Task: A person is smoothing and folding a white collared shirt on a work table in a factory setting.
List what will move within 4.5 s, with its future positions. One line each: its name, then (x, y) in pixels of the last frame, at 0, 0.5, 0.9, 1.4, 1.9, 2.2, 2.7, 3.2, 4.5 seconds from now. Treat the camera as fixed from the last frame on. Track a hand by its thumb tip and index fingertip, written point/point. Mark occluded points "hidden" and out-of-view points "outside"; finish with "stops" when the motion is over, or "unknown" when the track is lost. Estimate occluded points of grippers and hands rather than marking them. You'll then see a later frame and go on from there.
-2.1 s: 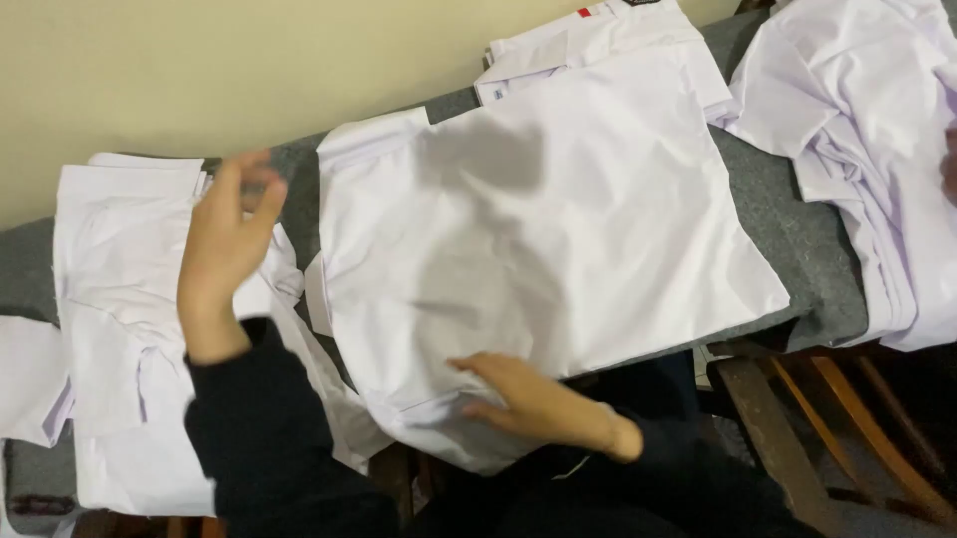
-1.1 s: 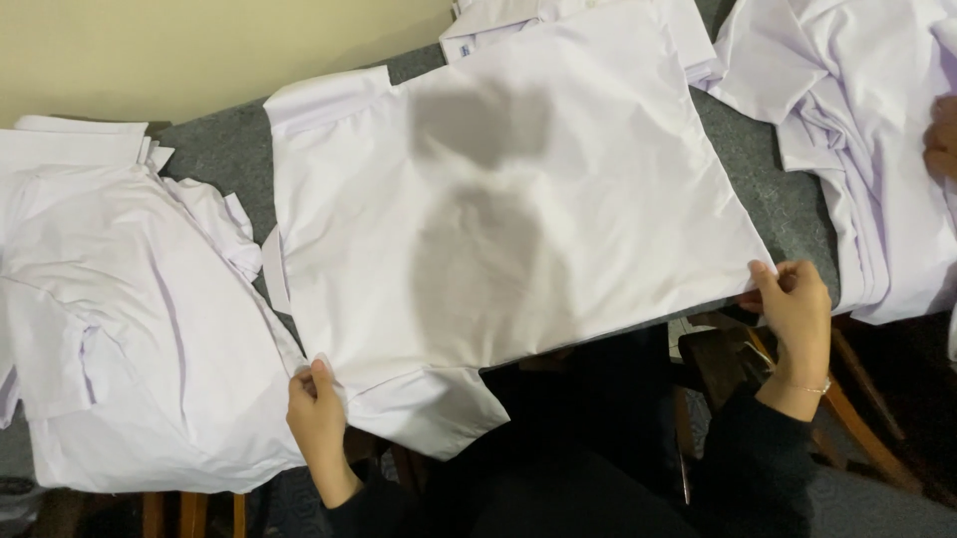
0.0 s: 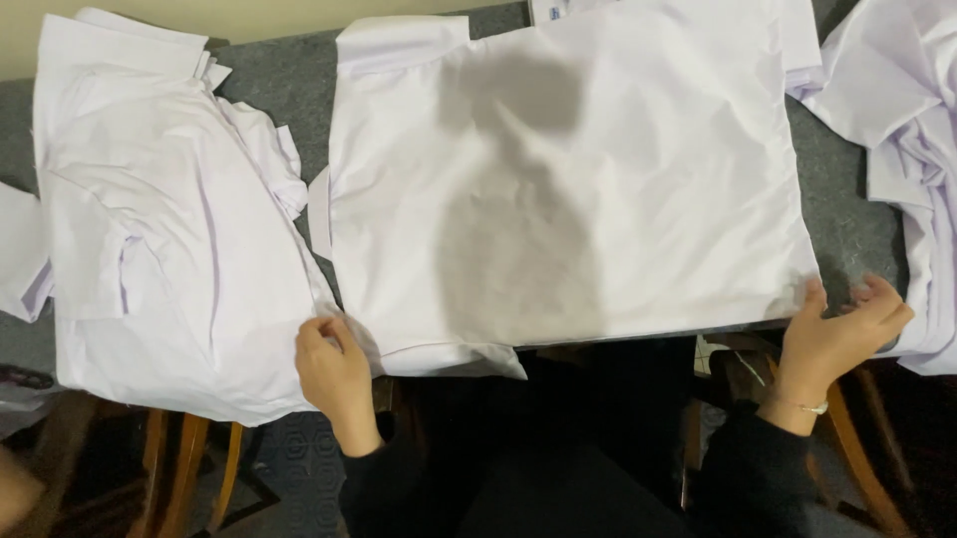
left hand: (333, 323)/(329, 324) (417, 240)/(378, 205) (387, 241)/(365, 213) (395, 250)/(361, 220) (398, 248)/(362, 218) (398, 248)/(363, 217) (338, 158)/(322, 167) (334, 148)/(320, 168) (327, 151)/(324, 167)
right hand: (815, 280)/(863, 278) (619, 237)/(623, 199) (585, 216)/(604, 166) (361, 167)/(346, 135) (348, 133)/(339, 106) (344, 125)/(338, 95) (353, 129)/(349, 118) (353, 132)/(342, 118) (344, 87)/(346, 80)

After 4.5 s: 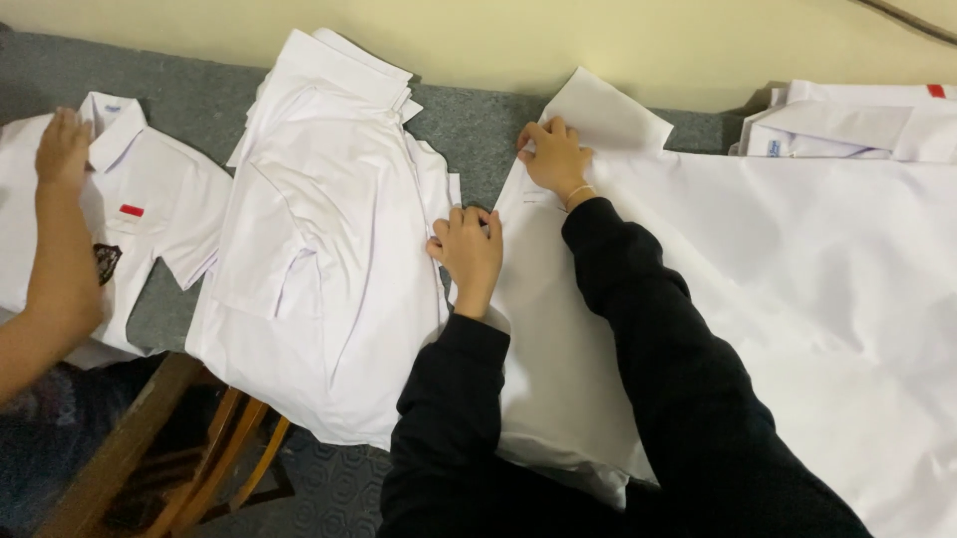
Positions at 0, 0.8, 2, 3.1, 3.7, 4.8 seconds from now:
white collared shirt: (725, 321) (731, 322) (737, 323) (731, 330) (741, 356) (737, 333)
left hand: (494, 216)/(485, 229) (496, 216)/(487, 228) (490, 219)/(482, 217) (520, 358)/(497, 321) (556, 404)/(534, 362) (584, 311)/(565, 273)
right hand: (520, 153)/(523, 147) (518, 145)/(531, 122) (498, 191)/(512, 156) (501, 195)/(514, 158) (499, 283)/(481, 238) (528, 280)/(518, 242)

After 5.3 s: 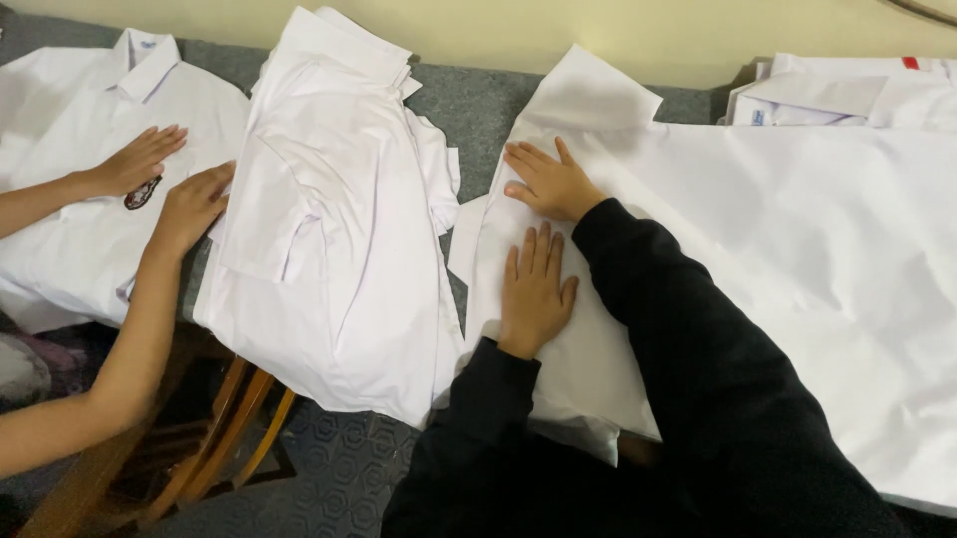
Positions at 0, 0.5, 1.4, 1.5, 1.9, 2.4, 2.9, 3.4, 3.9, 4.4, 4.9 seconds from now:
left hand: (576, 276)/(559, 237) (575, 274)/(558, 233) (502, 345)/(489, 308) (491, 331)/(485, 297) (545, 330)/(524, 290) (541, 327)/(523, 289) (596, 310)/(580, 265) (599, 313)/(582, 268) (500, 303)/(497, 264) (607, 364)/(610, 322) (529, 343)/(517, 304)
right hand: (502, 191)/(504, 157) (513, 157)/(517, 132) (517, 148)/(526, 108) (522, 195)/(530, 148) (665, 384)/(686, 337) (904, 411)/(953, 391) (625, 340)/(644, 288) (884, 339)/(930, 313) (936, 360)/outside (613, 390)/(627, 342) (897, 439)/(945, 416)

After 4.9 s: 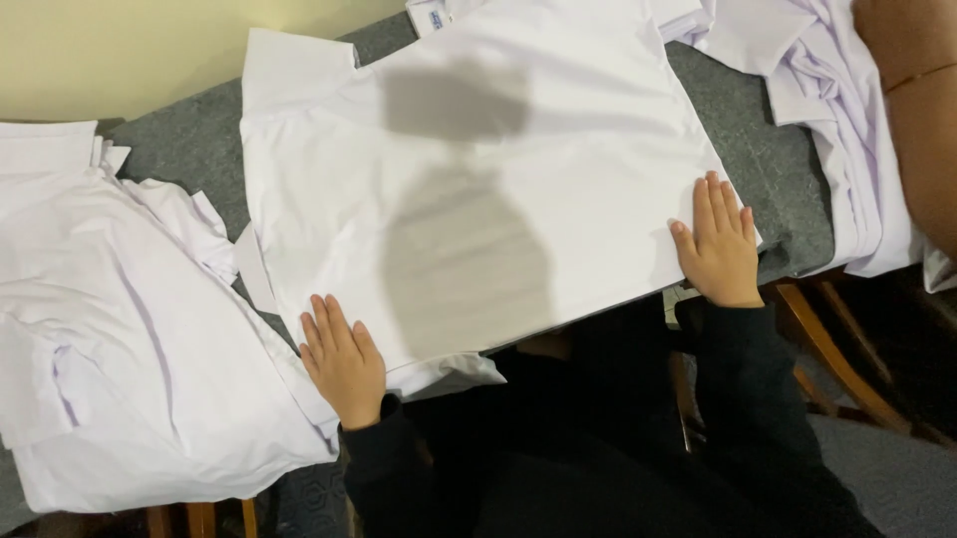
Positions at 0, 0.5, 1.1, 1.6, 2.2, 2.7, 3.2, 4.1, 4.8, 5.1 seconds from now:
white collared shirt: (478, 194) (480, 196) (477, 189) (482, 192) (498, 194) (498, 193) (490, 187) (477, 166) stops
left hand: (358, 326)/(329, 298) (265, 394)/(259, 372) (308, 387)/(318, 399) (316, 387)/(314, 399) (319, 410)/(323, 400) (313, 394)/(321, 374) (291, 382)/(317, 371) (284, 310)/(296, 314) (283, 306)/(285, 308) (457, 271)/(447, 234)
right hand: (675, 224)/(700, 184) (837, 213)/(836, 188) (758, 232)/(772, 222) (753, 227)/(772, 242) (789, 237)/(780, 226) (773, 231)/(743, 212) (773, 222)/(741, 208) (724, 140)/(735, 157) (713, 145)/(738, 147) (502, 241)/(493, 200)

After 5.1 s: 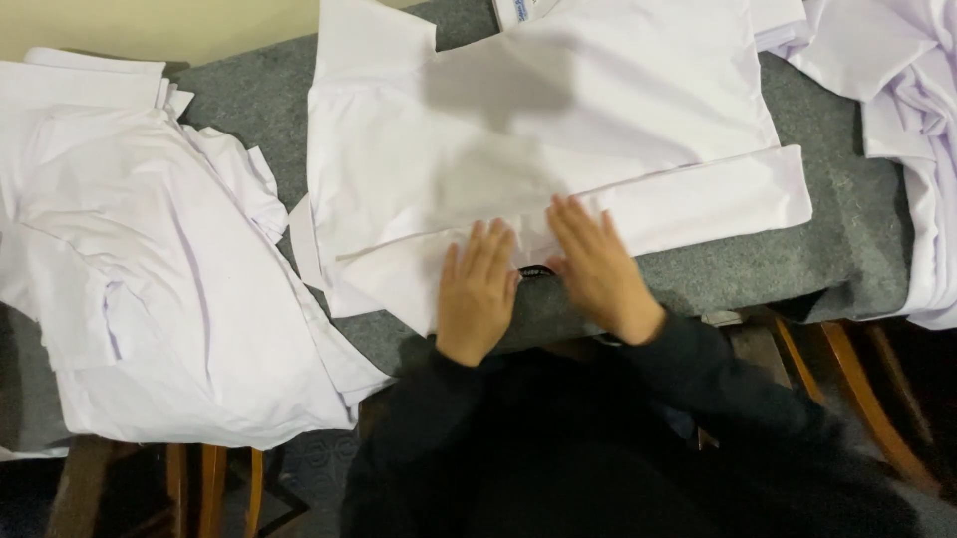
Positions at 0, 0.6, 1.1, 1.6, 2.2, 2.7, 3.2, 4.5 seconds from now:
left hand: (507, 270)/(504, 231) (523, 270)/(521, 227) (523, 268)/(522, 225) (523, 267)/(522, 225) (522, 270)/(522, 228) (522, 271)/(521, 229) (361, 320)/(401, 264) (344, 215)/(335, 224)
right hand: (557, 246)/(556, 203) (628, 234)/(637, 184) (740, 188)/(755, 147) (735, 107)/(759, 122) (744, 96)/(797, 70) (734, 207)/(753, 156) (737, 204)/(753, 158) (771, 152)/(784, 149)

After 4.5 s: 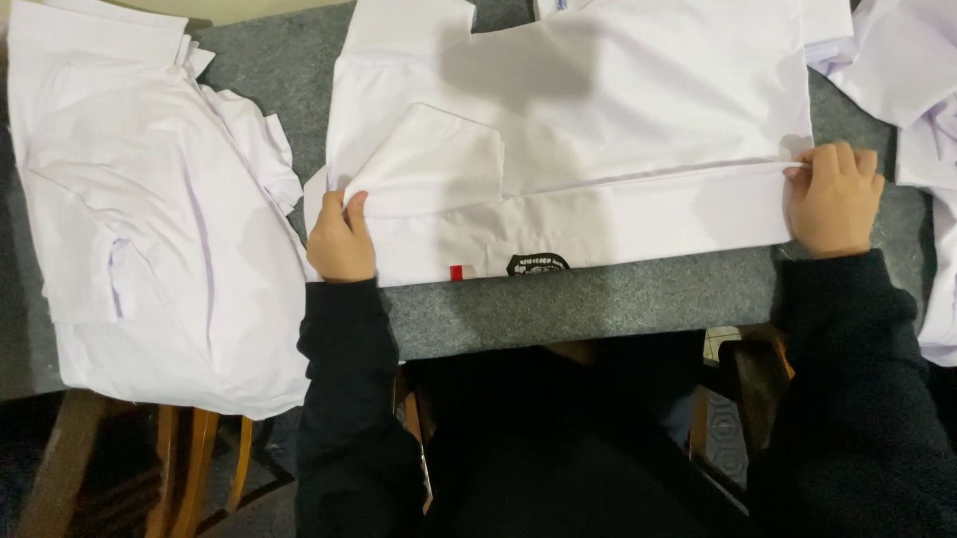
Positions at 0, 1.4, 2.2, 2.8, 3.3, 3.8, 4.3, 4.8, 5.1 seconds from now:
white collared shirt: (561, 152) (559, 142) (563, 150) (559, 146) (567, 182) (560, 194) (564, 186) stops
left hand: (358, 194)/(348, 202) (344, 269)/(332, 280) (344, 271)/(315, 273) (334, 261)/(331, 286) (342, 295)/(335, 316) (487, 280)/(486, 267) (544, 282)/(538, 243) (551, 288)/(535, 242) (507, 236)/(510, 234)
right hand: (795, 168)/(809, 167) (712, 218)/(746, 179) (850, 223)/(875, 205) (810, 216)/(834, 219) (816, 256)/(856, 253) (682, 272)/(679, 248) (570, 257)/(549, 226) (630, 246)/(597, 225) (622, 250)/(595, 226)

